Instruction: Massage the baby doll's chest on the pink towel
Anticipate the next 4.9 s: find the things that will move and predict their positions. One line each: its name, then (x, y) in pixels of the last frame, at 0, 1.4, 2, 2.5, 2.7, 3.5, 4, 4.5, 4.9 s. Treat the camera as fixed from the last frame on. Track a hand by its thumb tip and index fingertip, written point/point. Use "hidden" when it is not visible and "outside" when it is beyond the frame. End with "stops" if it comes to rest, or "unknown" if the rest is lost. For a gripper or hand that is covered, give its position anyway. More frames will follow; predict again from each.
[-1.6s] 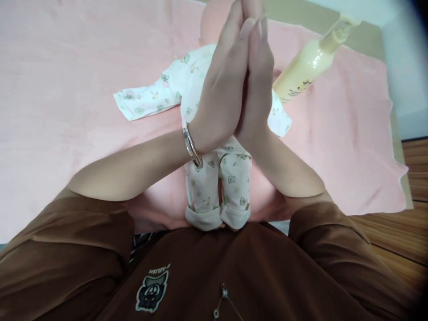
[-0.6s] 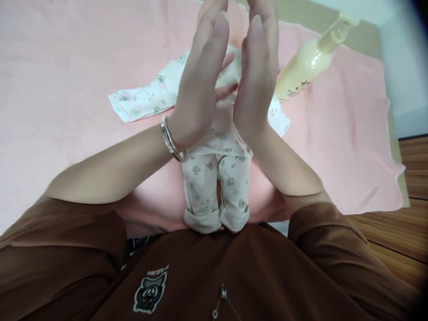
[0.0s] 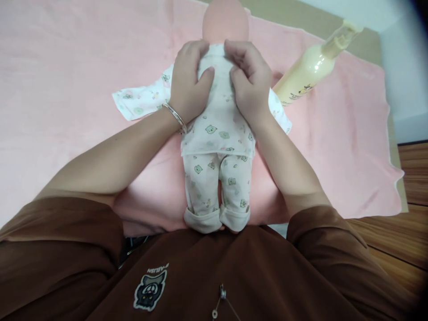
left hand: (218, 71)/(215, 54) (212, 72)/(212, 62) (208, 75)/(211, 62) (206, 67)/(210, 72) (204, 71)/(211, 60) (201, 74)/(209, 60) (220, 89)/(230, 63) (214, 81)/(216, 61) (205, 71)/(212, 75)
right hand: (238, 73)/(226, 48) (218, 90)/(214, 51) (219, 90)/(208, 53) (212, 104)/(191, 69) (217, 88)/(201, 60) (219, 92)/(208, 63) (235, 71)/(233, 44) (230, 80)/(226, 63) (226, 88)/(225, 60)

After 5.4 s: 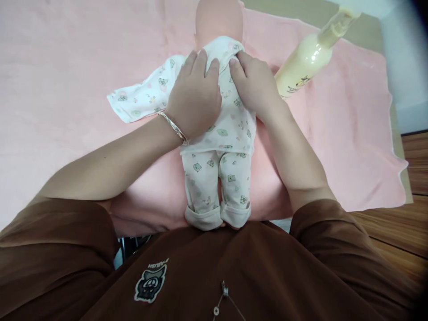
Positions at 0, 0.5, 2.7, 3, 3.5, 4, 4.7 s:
left hand: (211, 89)/(218, 65) (203, 75)/(209, 61) (201, 70)/(207, 73) (204, 74)/(203, 58) (207, 69)/(202, 67) (206, 67)/(199, 68) (198, 66)/(205, 70)
right hand: (234, 56)/(229, 67) (227, 83)/(219, 65) (223, 79)/(218, 78) (226, 68)/(228, 67) (223, 66)/(229, 69) stops

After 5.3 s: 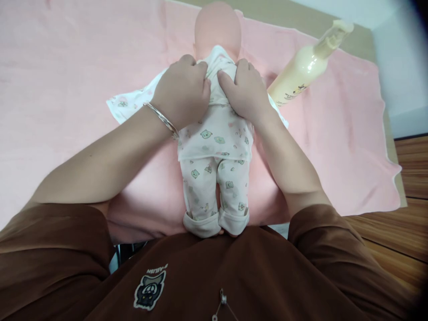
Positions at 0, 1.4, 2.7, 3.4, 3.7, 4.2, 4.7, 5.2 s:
left hand: (206, 82)/(209, 89) (205, 72)/(207, 79) (204, 74)/(209, 76) (204, 76)/(209, 77) (207, 84)/(207, 76) (204, 79)/(208, 82) (208, 80)/(203, 68) (208, 78)/(204, 70)
right hand: (223, 71)/(230, 77) (224, 81)/(225, 92) (218, 93)/(218, 71) (220, 87)/(223, 73) (221, 82)/(213, 84) (215, 91)/(214, 69) (223, 72)/(229, 77) (222, 74)/(230, 78)

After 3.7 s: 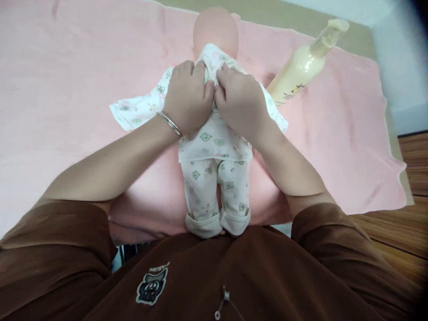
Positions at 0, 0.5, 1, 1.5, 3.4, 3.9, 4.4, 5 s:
left hand: (206, 86)/(206, 77) (203, 81)/(207, 83) (207, 82)/(202, 70) (207, 79)/(203, 72) (211, 90)/(213, 95) (211, 91)/(214, 95) (216, 94)/(222, 89) (210, 88)/(213, 90)
right hand: (220, 83)/(211, 86) (214, 92)/(212, 70) (221, 74)/(227, 78) (220, 75)/(228, 79) (226, 79)/(225, 80) (224, 76)/(223, 71) (226, 75)/(218, 81) (227, 75)/(225, 88)

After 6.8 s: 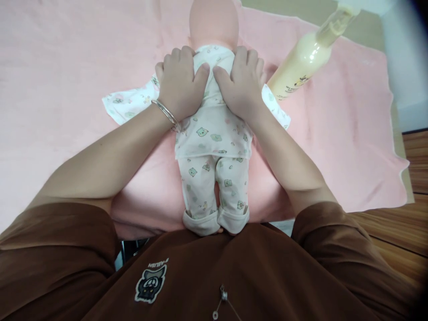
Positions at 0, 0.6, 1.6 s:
right hand: (223, 69)/(228, 58) (227, 77)/(217, 38) (221, 91)/(208, 60)

